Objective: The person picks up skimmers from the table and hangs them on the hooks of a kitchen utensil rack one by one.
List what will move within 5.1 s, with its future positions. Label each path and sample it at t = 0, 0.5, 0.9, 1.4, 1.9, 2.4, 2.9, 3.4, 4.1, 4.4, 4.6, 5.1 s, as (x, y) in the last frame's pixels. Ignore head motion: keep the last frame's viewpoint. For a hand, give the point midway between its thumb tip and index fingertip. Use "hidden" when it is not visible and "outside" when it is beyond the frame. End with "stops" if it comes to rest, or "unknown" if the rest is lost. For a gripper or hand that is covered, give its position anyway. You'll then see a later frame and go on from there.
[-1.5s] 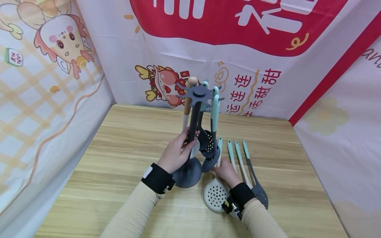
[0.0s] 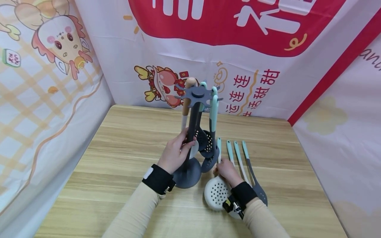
white skimmer with mint handle: (218, 167) (223, 162) (223, 159) (227, 155) (228, 152) (230, 151) (232, 149) (233, 148) (232, 146) (230, 145) stops
right hand: (215, 164) (218, 158) (221, 151) (223, 147) (225, 145) (226, 145) (228, 143) (230, 142) (228, 141) (226, 141) stops

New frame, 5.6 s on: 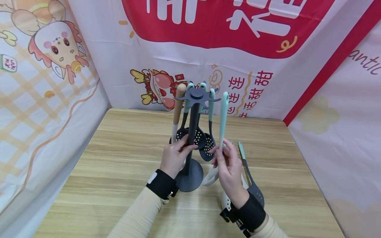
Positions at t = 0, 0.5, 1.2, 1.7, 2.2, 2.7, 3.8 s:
white skimmer with mint handle: (221, 145) (220, 145) (220, 146) (220, 146) (222, 146) (227, 146) (231, 145)
right hand: (216, 144) (215, 144) (214, 145) (215, 145) (217, 146) (222, 145) (227, 144)

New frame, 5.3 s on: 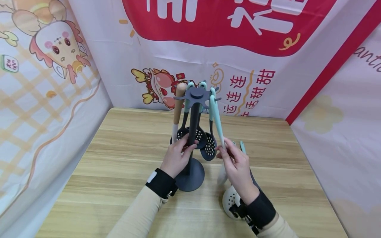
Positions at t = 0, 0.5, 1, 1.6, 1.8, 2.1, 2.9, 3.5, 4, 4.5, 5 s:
white skimmer with mint handle: (223, 141) (218, 140) (215, 139) stops
right hand: (217, 142) (214, 142) (212, 143) (207, 146) (207, 147) (214, 145) (226, 154) (229, 161) (230, 163) stops

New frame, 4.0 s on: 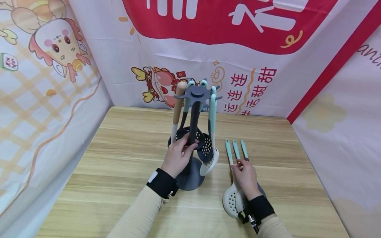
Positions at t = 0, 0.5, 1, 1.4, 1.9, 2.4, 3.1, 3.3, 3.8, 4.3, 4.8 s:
white skimmer with mint handle: (232, 168) (232, 168) (232, 168) (232, 168) (232, 169) (233, 168) (232, 168) (233, 167) (234, 164) (236, 160) (237, 160)
right hand: (231, 162) (232, 164) (231, 165) (229, 166) (228, 170) (227, 172) (228, 168) (228, 165) (229, 162) (232, 157) (232, 157)

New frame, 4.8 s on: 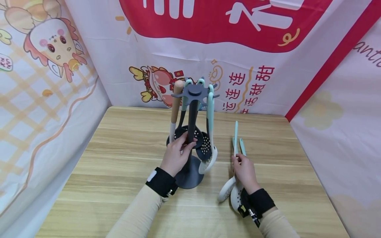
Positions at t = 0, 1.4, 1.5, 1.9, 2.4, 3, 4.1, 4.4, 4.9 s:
white skimmer with mint handle: (235, 158) (237, 153) (237, 152) (238, 151) (239, 150) (241, 148) (235, 147) (233, 146) (229, 148)
right hand: (230, 156) (232, 151) (233, 150) (234, 149) (235, 149) (235, 147) (229, 146) (227, 146) (223, 149)

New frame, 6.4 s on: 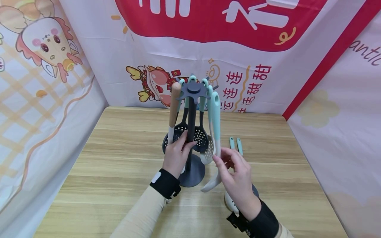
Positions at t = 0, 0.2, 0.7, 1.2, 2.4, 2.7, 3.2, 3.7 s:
white skimmer with mint handle: (218, 149) (218, 149) (217, 148) (216, 148) (213, 142) (214, 141) (211, 141) (210, 141)
right hand: (213, 153) (213, 153) (213, 153) (211, 152) (208, 144) (209, 142) (206, 142) (205, 143)

